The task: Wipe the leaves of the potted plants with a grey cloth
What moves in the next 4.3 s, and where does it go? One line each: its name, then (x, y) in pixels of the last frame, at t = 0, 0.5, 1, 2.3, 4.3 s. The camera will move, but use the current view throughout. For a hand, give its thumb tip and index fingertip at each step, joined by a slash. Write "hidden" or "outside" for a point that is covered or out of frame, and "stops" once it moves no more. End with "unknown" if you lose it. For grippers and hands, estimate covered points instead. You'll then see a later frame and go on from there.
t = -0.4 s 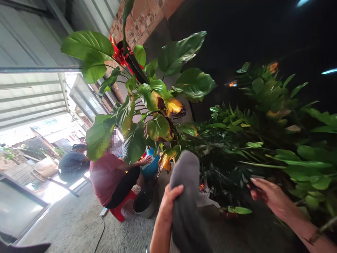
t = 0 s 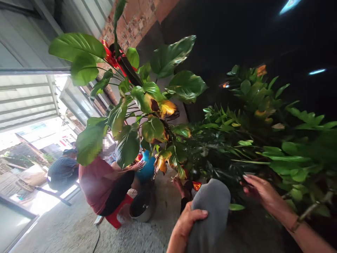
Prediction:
grey cloth: (211, 214) (209, 205) (219, 201) (215, 173) (241, 207)
left hand: (204, 205)/(204, 200) (203, 197)/(203, 194) (216, 193)/(217, 186) (213, 157)/(211, 155) (239, 213)/(238, 203)
right hand: (240, 178)/(243, 177) (240, 177)/(244, 178) (242, 177)/(246, 179) (240, 176)/(246, 178) (248, 177)/(254, 179)

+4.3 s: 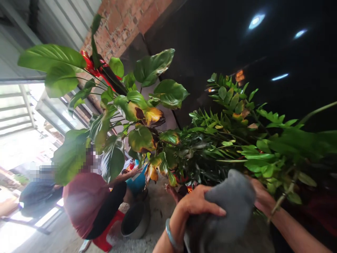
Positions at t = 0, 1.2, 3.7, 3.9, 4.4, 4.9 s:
grey cloth: (226, 209) (202, 189) (188, 201) (187, 195) (197, 171) (212, 180)
left hand: (225, 216)/(224, 205) (203, 184)/(202, 179) (180, 201)/(179, 197) (180, 184)/(180, 183) (198, 170)/(195, 165) (213, 177)/(209, 171)
right hand: (233, 177)/(238, 179) (230, 179)/(234, 177) stops

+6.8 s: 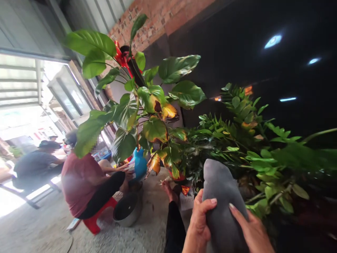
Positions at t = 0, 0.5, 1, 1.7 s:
grey cloth: (222, 204) (227, 230) (229, 225) (222, 207)
left hand: (216, 202)/(211, 190) (222, 217)/(214, 202) (219, 209)/(216, 205) (196, 210)/(192, 208)
right hand: (229, 204)/(227, 210) (231, 216)/(229, 218) (225, 229)/(222, 226) (214, 187)/(215, 189)

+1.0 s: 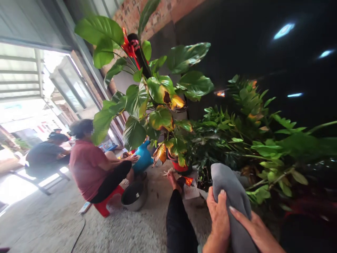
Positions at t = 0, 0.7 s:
grey cloth: (233, 204) (228, 188)
left hand: (225, 190)/(221, 188) (202, 192)/(198, 191)
right hand: (230, 207)/(226, 206) (221, 171)/(222, 173)

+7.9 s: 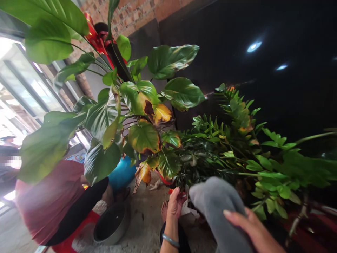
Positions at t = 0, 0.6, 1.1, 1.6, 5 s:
grey cloth: (222, 213) (226, 188) (226, 196) (229, 209) (196, 222)
right hand: (223, 206)/(222, 207) (227, 178)/(227, 177) (227, 182)/(227, 180) (229, 187)/(225, 188) (188, 206)/(188, 210)

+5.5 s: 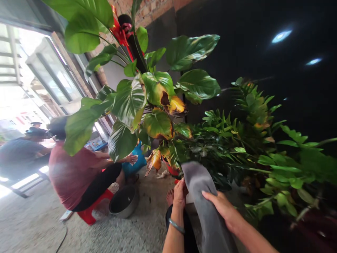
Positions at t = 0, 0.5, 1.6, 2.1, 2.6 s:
grey cloth: (206, 204) (210, 204) (231, 203) (232, 196) (230, 192)
left hand: (187, 179)/(187, 181) (185, 178)/(186, 181) (209, 187)/(203, 190) stops
right hand: (200, 191)/(199, 194) (206, 194)/(204, 198) (231, 188)/(229, 192) (233, 180)/(232, 182) (230, 177)/(228, 180)

